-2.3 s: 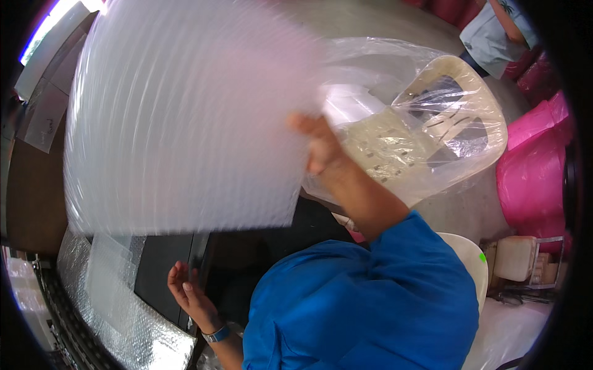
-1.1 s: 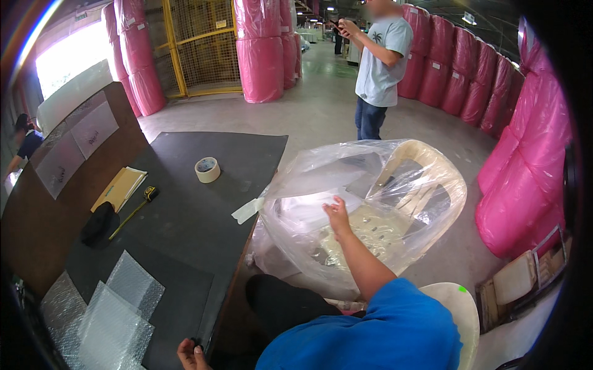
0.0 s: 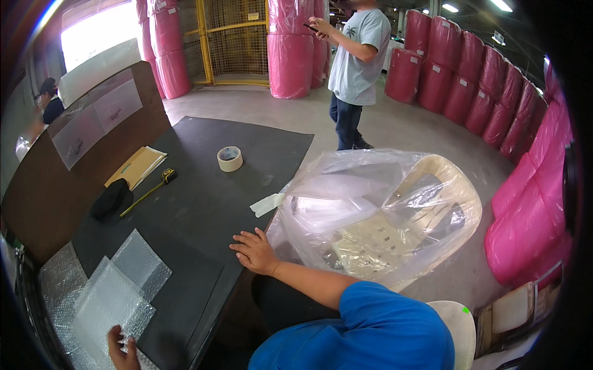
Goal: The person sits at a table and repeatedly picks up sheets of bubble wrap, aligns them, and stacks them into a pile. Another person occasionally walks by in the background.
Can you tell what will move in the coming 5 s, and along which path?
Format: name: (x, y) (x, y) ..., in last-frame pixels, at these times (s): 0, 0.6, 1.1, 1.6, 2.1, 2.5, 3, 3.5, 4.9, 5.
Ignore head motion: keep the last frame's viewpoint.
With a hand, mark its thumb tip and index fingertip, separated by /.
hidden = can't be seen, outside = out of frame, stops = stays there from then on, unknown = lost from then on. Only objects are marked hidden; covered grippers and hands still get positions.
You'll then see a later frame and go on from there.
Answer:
stack of bubble wrap sheets: (119, 296) (119, 296) (119, 296) (112, 311) (138, 309) (168, 316) (132, 294) (144, 292) (133, 286) (150, 278)
left hand: (129, 340)/(119, 328) (120, 343)/(100, 332) (91, 337)/(78, 331) (111, 336)/(95, 333) (107, 335)/(93, 333) (109, 327)/(100, 323) (107, 339)/(106, 317) (144, 334)/(121, 310) (137, 330)/(114, 315) (150, 325)/(132, 314)
right hand: (239, 255)/(234, 246) (213, 249)/(211, 241) (132, 237)/(143, 235) (128, 249)/(139, 247) (150, 289)/(147, 255) (181, 299)/(177, 271) (167, 296)/(163, 254) (197, 290)/(190, 262) (176, 255)/(170, 177) (204, 237)/(205, 177)

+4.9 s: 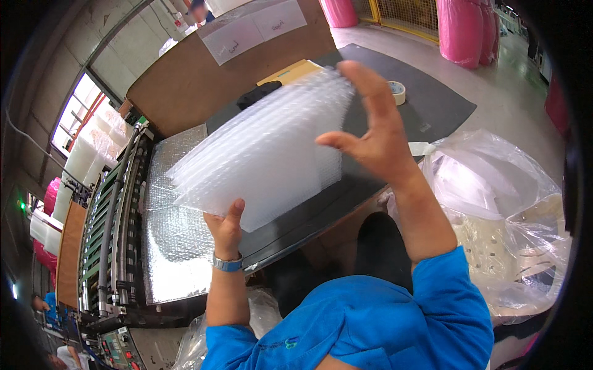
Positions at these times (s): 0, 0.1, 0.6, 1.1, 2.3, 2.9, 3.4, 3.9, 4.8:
stack of bubble wrap sheets: (264, 157) (280, 163) (253, 157) (228, 159) (324, 174) (508, 157) (458, 200) hidden hidden
stack of bubble wrap sheets: hidden hidden hidden hidden (218, 181) (252, 167) (307, 185) (301, 187) (291, 148)
left hand: (242, 200)/(225, 182) (256, 203)/(243, 188) (255, 199)/(233, 193) (234, 199)/(210, 199) (307, 210)/(315, 206) (258, 196)/(242, 186) (274, 194)/(261, 176) (270, 185)/(257, 176) (256, 190)/(262, 174)
right hand: (324, 141)/(346, 67) (355, 140)/(374, 90) (338, 168)/(345, 148) (338, 177)/(340, 166) (363, 185)/(356, 174) (514, 199)/(510, 191) (473, 207)/(474, 212) (341, 194)/(350, 171) (338, 166)/(340, 152)

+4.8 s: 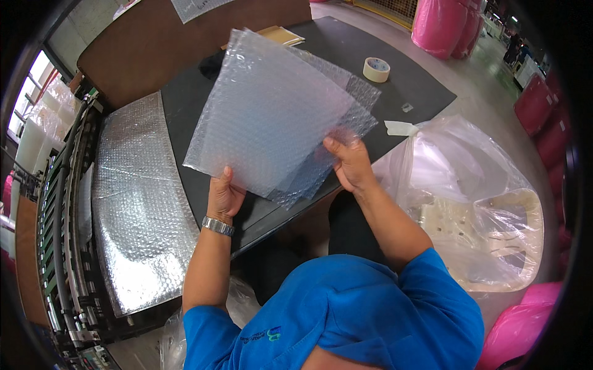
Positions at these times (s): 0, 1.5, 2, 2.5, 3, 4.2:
stack of bubble wrap sheets: (278, 118) (285, 132) (364, 98) (432, 123) (466, 198) hidden
stack of bubble wrap sheets: hidden (194, 158) (224, 143) (253, 150) (263, 153) (325, 138)
bubble wrap sheet: hidden hidden hidden hidden (97, 194) (243, 160)
left hand: (228, 168)/(231, 148) (250, 166)/(244, 150) (238, 166)/(225, 153) (236, 166)/(230, 153) (243, 173)/(230, 162) (227, 166)/(217, 151)
right hand: (328, 142)/(328, 126) (341, 139)/(338, 128) (396, 130)/(389, 123) (443, 155)/(443, 152) (456, 183)/(447, 184) (344, 190)/(335, 165)

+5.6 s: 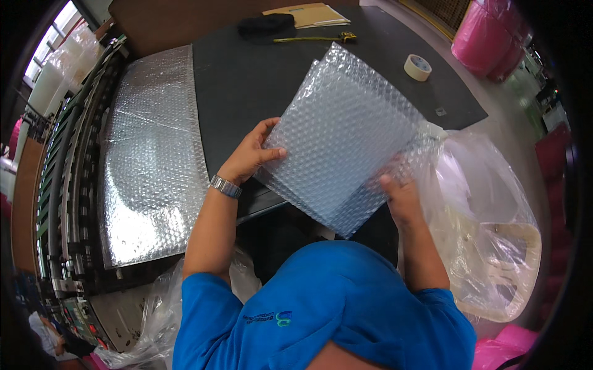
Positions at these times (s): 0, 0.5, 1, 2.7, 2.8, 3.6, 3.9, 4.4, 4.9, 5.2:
stack of bubble wrap sheets: (341, 141) (335, 158) (343, 144) (307, 126) (306, 126) (343, 126) (343, 126) (342, 158) (329, 149) (309, 137)
bubble wrap sheet: hidden (134, 138) (215, 116) hidden hidden hidden hidden hidden hidden hidden
bubble wrap sheet: hidden hidden hidden hidden hidden (144, 129) (211, 111) (269, 147) hidden hidden
left hand: (288, 151)/(283, 125) (273, 137)/(267, 110) (221, 149)/(213, 135) (247, 147)/(245, 125) (246, 147)/(245, 125) (195, 121)/(186, 110) (194, 134)/(182, 121) (261, 150)/(255, 134) (275, 160)/(256, 121) (259, 157)/(254, 139)
right hand: (384, 176)/(390, 157) (385, 162)/(384, 140) (385, 152)/(388, 133) (361, 158)/(374, 126) (361, 156)/(373, 126) (382, 139)/(385, 128) (388, 139)/(385, 130) (386, 167)/(384, 154) (374, 178)/(385, 155) (365, 183)/(372, 156)

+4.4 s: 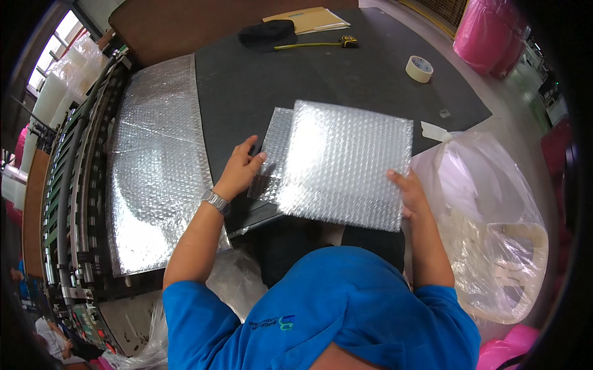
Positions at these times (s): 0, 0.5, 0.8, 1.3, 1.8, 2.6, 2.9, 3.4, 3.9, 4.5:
stack of bubble wrap sheets: (347, 165) (332, 157) (313, 145) (341, 123) (356, 118) (362, 124) (346, 151) (330, 166) (336, 165) (351, 115)
bubble wrap sheet: hidden hidden hidden hidden (96, 161) (247, 128) (260, 150) hidden hidden hidden
left hand: (266, 158)/(260, 142) (279, 169)/(260, 130) (264, 165)/(259, 148) (267, 158)/(248, 123) (221, 132)/(214, 120) (251, 161)/(245, 147) (260, 154)/(254, 137) (275, 156)/(273, 133) (228, 129)/(223, 118) (211, 125)/(203, 114)
right hand: (391, 173)/(389, 160) (378, 185)/(389, 161) (369, 190)/(376, 162) (379, 164)/(385, 142) (389, 135)/(398, 124) (407, 146)/(396, 141) (397, 170)/(388, 159) (386, 181)/(385, 161) (384, 180)/(383, 161) (416, 128)/(402, 117)

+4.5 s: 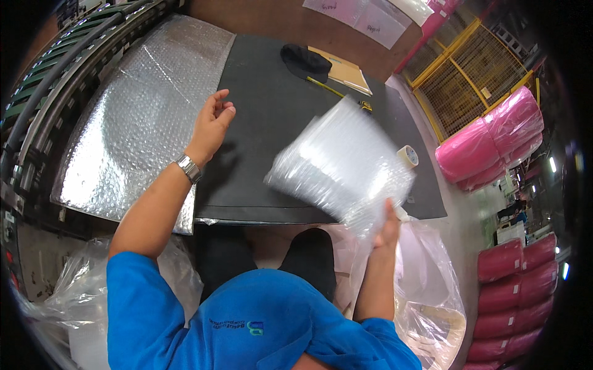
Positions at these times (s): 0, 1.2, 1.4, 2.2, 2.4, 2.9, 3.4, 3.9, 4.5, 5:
stack of bubble wrap sheets: (345, 166) (379, 158) (324, 174) (337, 159) (327, 160) (334, 147) (315, 152) (303, 136) (278, 98) (260, 76)
left hand: (231, 108)/(227, 93) (253, 170)/(254, 153) (256, 155)/(251, 134) (270, 174)/(267, 126) (272, 174)/(265, 123) (278, 159)/(255, 109) (281, 174)/(273, 127) (269, 151)/(259, 124) (250, 124)/(230, 99) (236, 109)/(214, 86)
right hand: (393, 199)/(382, 186) (395, 208)/(382, 193) (368, 207)/(360, 196) (353, 222)/(377, 198) (343, 214)/(358, 193) (359, 192)/(376, 172) (338, 171)/(345, 101) (387, 179)/(395, 171) (328, 209)/(333, 200) (329, 209)/(334, 200)

